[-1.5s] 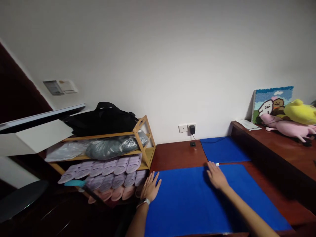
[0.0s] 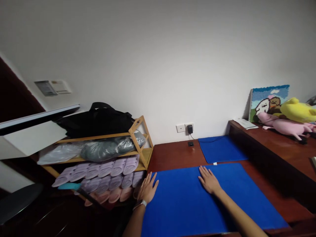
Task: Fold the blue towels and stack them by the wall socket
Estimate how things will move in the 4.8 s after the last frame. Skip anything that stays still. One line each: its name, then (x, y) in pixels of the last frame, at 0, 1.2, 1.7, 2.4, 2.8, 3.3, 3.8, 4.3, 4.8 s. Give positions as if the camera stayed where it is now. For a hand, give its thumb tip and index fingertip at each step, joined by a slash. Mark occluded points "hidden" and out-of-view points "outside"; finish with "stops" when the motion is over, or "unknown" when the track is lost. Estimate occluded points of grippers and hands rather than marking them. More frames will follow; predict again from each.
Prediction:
right hand: (198, 177)/(198, 168) (201, 176)/(202, 168) (232, 171)/(235, 164) (221, 181)/(222, 171) (241, 178)/(243, 170) (175, 203)/(176, 188) (246, 192)/(246, 182) (254, 192)/(253, 182) (191, 204)/(191, 189)

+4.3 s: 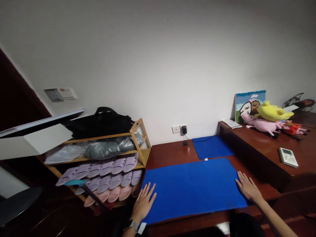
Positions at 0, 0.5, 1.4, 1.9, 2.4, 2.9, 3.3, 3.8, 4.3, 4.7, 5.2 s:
left hand: (155, 194)/(155, 184) (155, 199)/(154, 188) (153, 187)/(153, 184) (155, 177)/(153, 171) (155, 177)/(152, 171) (155, 177)/(153, 171) (155, 177)/(153, 170) (154, 177)/(152, 170) (154, 177)/(152, 170) (153, 176)/(151, 170) (218, 190)/(218, 187)
right hand: (238, 181)/(238, 174) (183, 192)/(184, 180) (234, 182)/(234, 174) (217, 173)/(218, 166) (201, 169)/(201, 163) (227, 165)/(228, 160) (195, 168)/(195, 161) (223, 164)/(222, 159) (228, 163)/(226, 159) stops

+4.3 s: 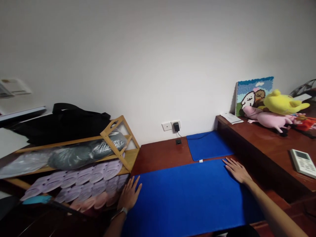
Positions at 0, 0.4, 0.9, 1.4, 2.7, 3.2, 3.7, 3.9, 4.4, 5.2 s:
blue towel: (190, 197) (190, 197) (190, 197) (190, 197) (159, 214) (158, 198) (152, 213) (145, 225) outside outside
left hand: (140, 185)/(139, 176) (138, 184)/(137, 176) (214, 202)/(214, 197) unknown
right hand: (226, 165)/(223, 160) (226, 166)/(224, 159) (225, 166)/(223, 158) (226, 166)/(223, 159) (132, 180)/(129, 180) (132, 185)/(130, 186) (130, 183)/(133, 182) (141, 183)/(144, 177) (191, 193)/(190, 178) (230, 229)/(226, 205)

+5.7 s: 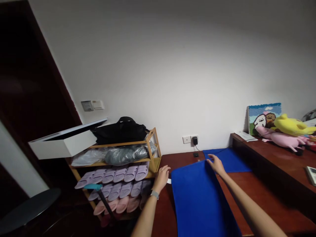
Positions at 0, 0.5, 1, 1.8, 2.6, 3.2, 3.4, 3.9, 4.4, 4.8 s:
left hand: (170, 172)/(174, 172) (186, 193)/(186, 185) (189, 205)/(187, 196) (193, 203)/(189, 192) (179, 186)/(178, 179) (197, 182)/(194, 174) (207, 185)/(204, 177) (177, 185)/(175, 178) (183, 183)/(180, 176) (209, 191)/(206, 183)
right hand: (207, 158)/(206, 158) (207, 217)/(207, 204) (210, 194)/(210, 185) (208, 182)/(209, 175) (208, 183)/(209, 176) (208, 183)/(209, 175) (208, 183)/(209, 176) (208, 183)/(209, 175) (208, 182)/(209, 175) (209, 188)/(209, 180)

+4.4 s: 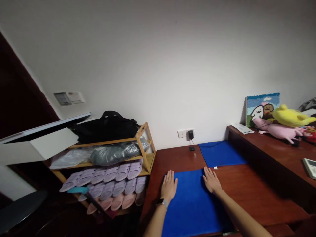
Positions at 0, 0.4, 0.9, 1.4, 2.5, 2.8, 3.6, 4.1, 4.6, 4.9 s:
left hand: (178, 179)/(175, 171) (205, 185)/(201, 177) (174, 195)/(168, 186) (187, 195)/(183, 184) (173, 204)/(167, 192) (212, 211)/(210, 195) (170, 224)/(166, 208) (213, 212)/(209, 196) (169, 214)/(164, 200) (168, 214)/(164, 200)
right hand: (204, 176)/(204, 168) (205, 182)/(205, 174) (205, 183)/(206, 174) (208, 196)/(209, 185) (213, 214)/(213, 199) (214, 214)/(212, 200) (215, 220)/(214, 204) (216, 222)/(214, 207) (215, 217)/(215, 203) (209, 196)/(209, 186)

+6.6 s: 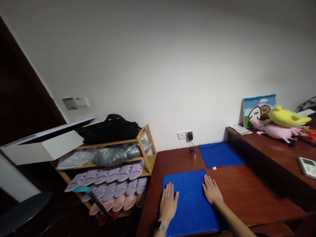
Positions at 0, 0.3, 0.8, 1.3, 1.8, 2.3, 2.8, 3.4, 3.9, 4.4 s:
left hand: (179, 193)/(174, 183) (199, 190)/(196, 180) (167, 192)/(163, 184) (167, 192)/(166, 183) (180, 184)/(182, 177) (178, 179)/(175, 173) (162, 189)/(159, 182) (163, 189)/(163, 181) stops
right hand: (203, 184)/(205, 176) (203, 184)/(205, 176) (203, 184)/(205, 176) (201, 177)/(203, 170) (201, 176)/(203, 169) (201, 176)/(203, 169) (201, 177)/(203, 170) (202, 178)/(203, 170) (201, 177)/(203, 170) (202, 181)/(203, 173)

